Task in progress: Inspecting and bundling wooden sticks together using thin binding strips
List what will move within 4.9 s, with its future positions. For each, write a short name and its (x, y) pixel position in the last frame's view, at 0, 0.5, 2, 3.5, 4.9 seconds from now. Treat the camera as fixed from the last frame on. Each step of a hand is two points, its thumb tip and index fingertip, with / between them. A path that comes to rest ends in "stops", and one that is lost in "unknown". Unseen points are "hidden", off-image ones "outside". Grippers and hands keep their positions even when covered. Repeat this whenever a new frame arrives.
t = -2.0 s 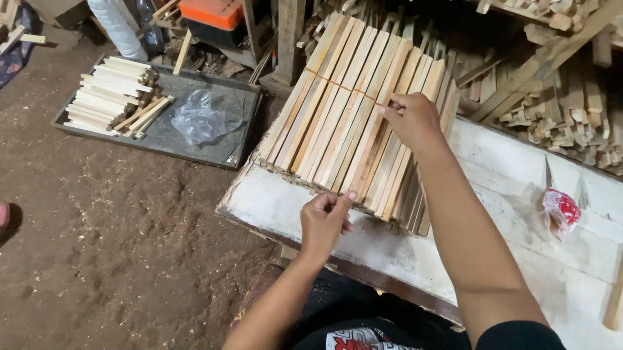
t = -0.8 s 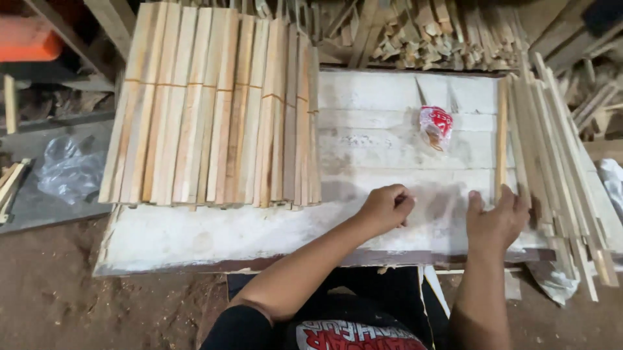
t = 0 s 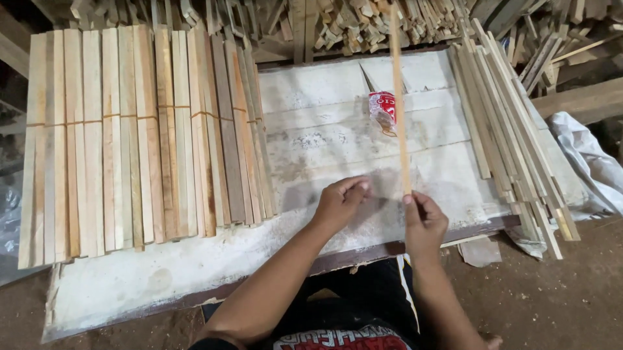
orange and grey wooden stick pair: (399, 102) (325, 159) (321, 159) (310, 166) (321, 182)
left hand: (364, 186)/(368, 181) (334, 168)/(337, 164) (334, 166)/(334, 163) (311, 154)/(317, 154) (337, 171)/(330, 174)
right hand: (406, 199)/(405, 195) (514, 187)/(523, 176) (347, 218)/(344, 219) (332, 276)/(341, 214) (360, 157)/(354, 174)

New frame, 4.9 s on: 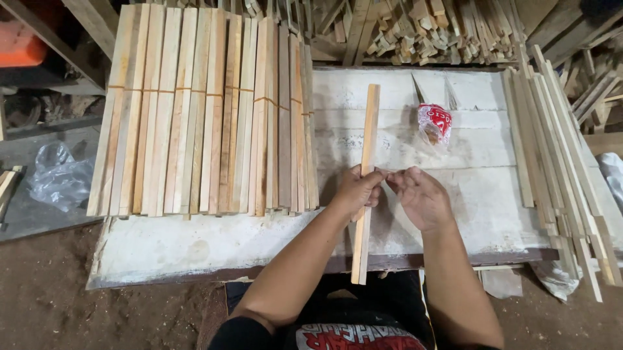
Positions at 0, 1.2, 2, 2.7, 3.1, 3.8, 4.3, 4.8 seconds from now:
orange and grey wooden stick pair: (366, 183) (362, 182) (370, 175) (371, 177) (385, 186) (398, 160) (397, 162) (393, 163)
orange rubber band: (383, 173) (371, 141) (375, 113) (393, 133) (403, 144) (406, 147) (401, 154) hidden
left hand: (386, 174)/(378, 176) (366, 154)/(373, 169) (375, 155)/(382, 170) (379, 159)/(384, 174) (396, 172)/(397, 188) stops
right hand: (414, 163)/(406, 179) (376, 142)/(377, 144) (378, 87)/(388, 77) (367, 108)/(366, 118) (425, 83)/(405, 92) (420, 102)/(394, 107) (432, 112)/(396, 112) (401, 154)/(386, 149)

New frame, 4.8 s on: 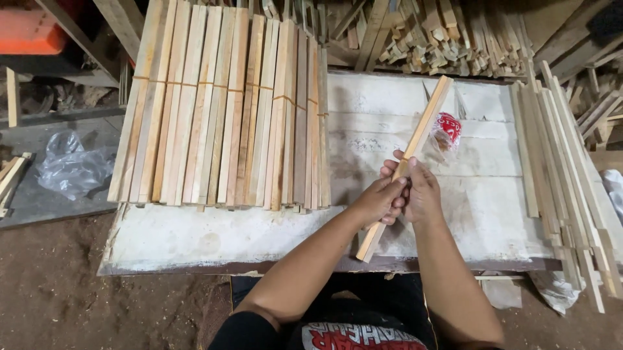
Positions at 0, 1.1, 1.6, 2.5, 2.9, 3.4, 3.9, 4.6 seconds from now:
orange and grey wooden stick pair: (405, 167) (303, 115) (243, 107) (256, 108) stops
pale wooden stick pair: hidden hidden hidden hidden hidden hidden (477, 142) (380, 164)
orange rubber band: hidden (305, 102) (242, 88) (258, 91) stops
left hand: (405, 179)/(406, 193) (280, 238)/(272, 230) (239, 202)/(231, 210) (297, 233)/(286, 252) (397, 219)/(379, 229) (430, 203)/(420, 210) (425, 198)/(421, 185) (385, 165)/(386, 167)
right hand: (413, 159)/(398, 153) (312, 85)/(322, 75) (248, 83)/(255, 70) (270, 94)/(275, 64) (461, 186)/(473, 176) (574, 219)/(580, 220) (491, 215)/(489, 214) (510, 198)/(516, 199)

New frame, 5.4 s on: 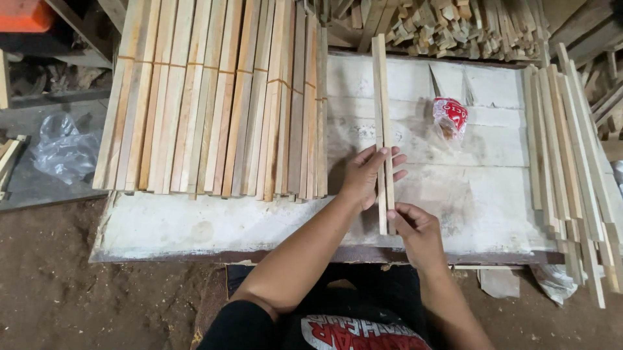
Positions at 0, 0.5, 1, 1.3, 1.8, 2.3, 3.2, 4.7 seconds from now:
pale wooden stick pair: (384, 136) (385, 132) (369, 148) (372, 151) (373, 154) (370, 154) (378, 169) (405, 188)
left hand: (389, 148)/(388, 145) (386, 146)/(387, 143) (374, 140)/(374, 149) (378, 140)/(379, 148) (377, 142)/(386, 149) (373, 140)/(383, 151) (384, 154)/(391, 164) (412, 179)/(413, 198)
right hand: (388, 211)/(387, 206) (377, 216)/(377, 206) (371, 254)/(378, 214) (368, 263)/(382, 215) (368, 266)/(383, 215) (365, 265)/(378, 213) (441, 134)/(445, 125) (476, 124)/(489, 108)

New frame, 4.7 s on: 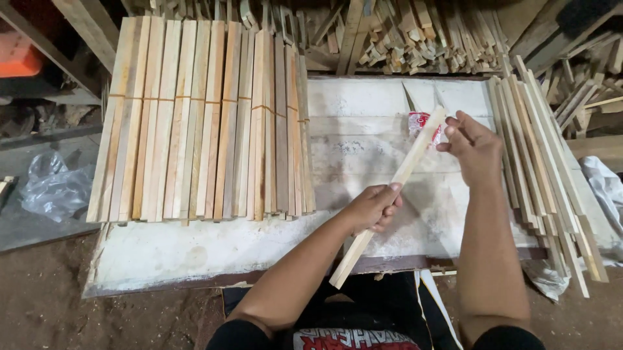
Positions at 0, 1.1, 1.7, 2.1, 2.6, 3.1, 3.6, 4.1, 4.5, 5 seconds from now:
pale wooden stick pair: (390, 194) (370, 175) (379, 184) (378, 185) (381, 189) (406, 164) (401, 164) stops
orange rubber band: (443, 124) (384, 131) (395, 123) hidden hidden hidden hidden hidden hidden hidden
left hand: (396, 185)/(399, 204) (373, 160)/(383, 176) (385, 171)/(392, 189) (381, 172)/(389, 188) (387, 174)/(393, 192) (395, 186)/(397, 202) (395, 185)/(397, 202) (394, 184)/(396, 200) (392, 184)/(394, 199) (390, 187)/(392, 203)
right hand: (449, 131)/(459, 116) (408, 148)/(410, 127) (392, 88)/(390, 84) (373, 115)/(371, 125) (394, 109)/(383, 113) (429, 113)/(411, 121) (403, 135)/(394, 142) (411, 150)/(391, 150) (401, 159)/(390, 152) (401, 160)/(403, 163)

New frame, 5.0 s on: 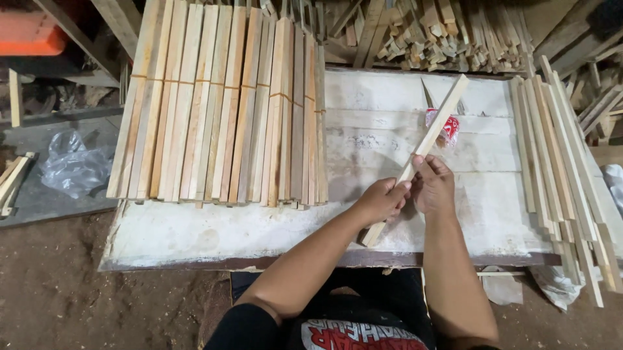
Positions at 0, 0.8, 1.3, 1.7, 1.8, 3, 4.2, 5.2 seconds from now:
pale wooden stick pair: (416, 160) (366, 146) (279, 95) (269, 106) stops
thin pale wooden stick: hidden hidden hidden hidden hidden hidden (578, 146) (382, 176)
orange rubber band: hidden (369, 140) (281, 83) (269, 89) stops
left hand: (406, 182)/(406, 199) (312, 263)/(323, 264) (259, 226)/(251, 222) (260, 210)/(255, 208) (260, 209)/(255, 207) (340, 225)/(330, 222) (432, 210)/(429, 212) (385, 161)/(388, 163)
right hand: (418, 156)/(419, 159) (380, 120)/(385, 119) (269, 64)/(278, 66) (267, 70)/(276, 63) (267, 71)/(277, 61) (327, 140)/(324, 125) (589, 194)/(580, 189) (568, 210)/(589, 209)

